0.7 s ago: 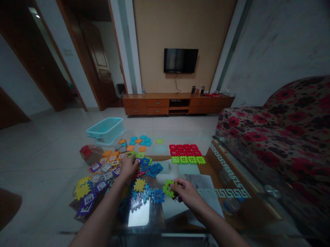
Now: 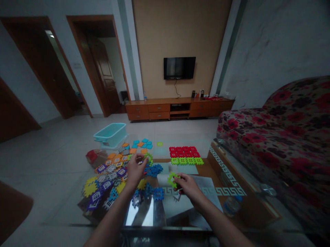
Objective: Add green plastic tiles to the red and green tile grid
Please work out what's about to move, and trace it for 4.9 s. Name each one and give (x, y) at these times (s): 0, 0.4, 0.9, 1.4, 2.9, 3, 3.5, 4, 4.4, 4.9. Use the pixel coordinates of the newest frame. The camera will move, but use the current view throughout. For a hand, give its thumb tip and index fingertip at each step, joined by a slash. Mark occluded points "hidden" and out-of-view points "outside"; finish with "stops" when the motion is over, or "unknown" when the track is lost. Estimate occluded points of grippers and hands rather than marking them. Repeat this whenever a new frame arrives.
green plastic tile frame: (173, 180) (175, 174) (170, 176) (166, 179) (166, 183) stops
small green plastic tile: (148, 159) (157, 171) (164, 176) (164, 179) (165, 183) stops
left hand: (147, 158)/(144, 157) (160, 169)/(158, 170) (160, 173)/(165, 171) (165, 178)/(167, 173) (166, 178)/(163, 176) (166, 179)/(163, 175) (166, 178)/(164, 176) (169, 184)/(170, 188) (169, 185)/(169, 189) (169, 184)/(169, 186)
right hand: (173, 178)/(174, 179) (174, 173)/(176, 171) (171, 175)/(173, 171) (169, 177)/(168, 172) (164, 192)/(163, 175) (165, 192)/(164, 175) (167, 192)/(165, 178) (171, 191)/(167, 176) stops

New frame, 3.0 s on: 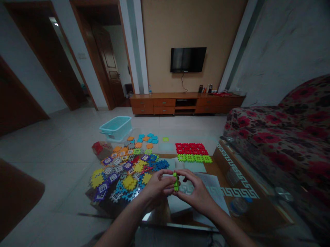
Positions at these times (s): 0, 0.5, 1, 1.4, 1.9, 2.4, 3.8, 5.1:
left hand: (176, 177)/(172, 173) (177, 177)/(174, 174) (180, 184)/(180, 187) (181, 185)/(179, 188) (180, 183)/(179, 185) (180, 185)/(180, 186) (178, 186)/(178, 188) (180, 184)/(180, 186)
right hand: (175, 191)/(173, 173) (177, 190)/(175, 176) (181, 190)/(177, 174) stops

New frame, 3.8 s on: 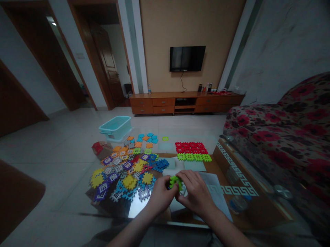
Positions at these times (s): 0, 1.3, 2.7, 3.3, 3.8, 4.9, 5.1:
green plastic tile frame: (175, 183) (178, 182) (177, 183) (170, 174) stops
small green plastic tile: (175, 183) (177, 182) (176, 183) (170, 174) stops
left hand: (178, 185)/(178, 187) (180, 182)/(179, 185) (181, 183)/(179, 187) (173, 172)/(169, 179) stops
right hand: (182, 189)/(176, 178) (181, 189)/(177, 175) (181, 189)/(176, 176) (179, 182)/(178, 177) stops

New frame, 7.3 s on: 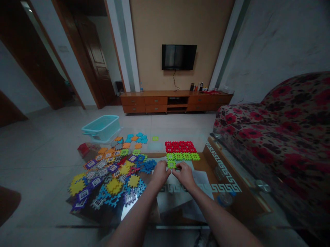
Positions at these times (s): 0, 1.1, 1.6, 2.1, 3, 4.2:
left hand: (168, 170)/(168, 168) (168, 169)/(167, 168) (168, 169)/(168, 167) (168, 169)/(168, 167) (168, 169)/(167, 167) (154, 173)/(153, 166)

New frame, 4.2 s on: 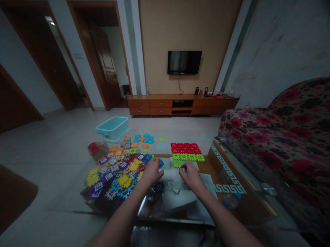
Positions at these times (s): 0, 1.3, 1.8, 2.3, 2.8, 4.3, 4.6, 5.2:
green plastic tile: (144, 152) (144, 152) (144, 152) (144, 152) (144, 152) (150, 157) stops
yellow plastic tile: (93, 176) (93, 176) (93, 176) (99, 173) (104, 170) stops
left hand: (162, 170)/(161, 164) (139, 174)/(137, 168) (126, 169)/(121, 164) (124, 168)/(112, 167) (133, 172)/(124, 165) (149, 165)/(148, 156) (154, 163)/(153, 155) (156, 164)/(155, 158)
right hand: (181, 169)/(182, 169) (173, 190)/(174, 191) (173, 192)/(174, 193) stops

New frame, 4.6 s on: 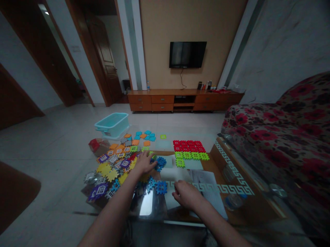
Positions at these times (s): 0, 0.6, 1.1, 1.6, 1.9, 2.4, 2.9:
green plastic tile: (152, 155) (152, 154) (152, 155) (152, 156) (153, 155) (165, 153) (178, 168)
left hand: (156, 162)/(154, 154) (158, 163)/(157, 157) (157, 165)/(157, 158) (158, 166)/(156, 158) (158, 166)/(157, 157) (166, 171)/(171, 158) (175, 188)/(183, 176)
right hand: (176, 193)/(177, 193) (176, 194)/(177, 193) (175, 194)/(177, 193) (175, 193)/(177, 193) (175, 193)/(177, 193) (176, 171)/(177, 176) (182, 164)/(179, 163)

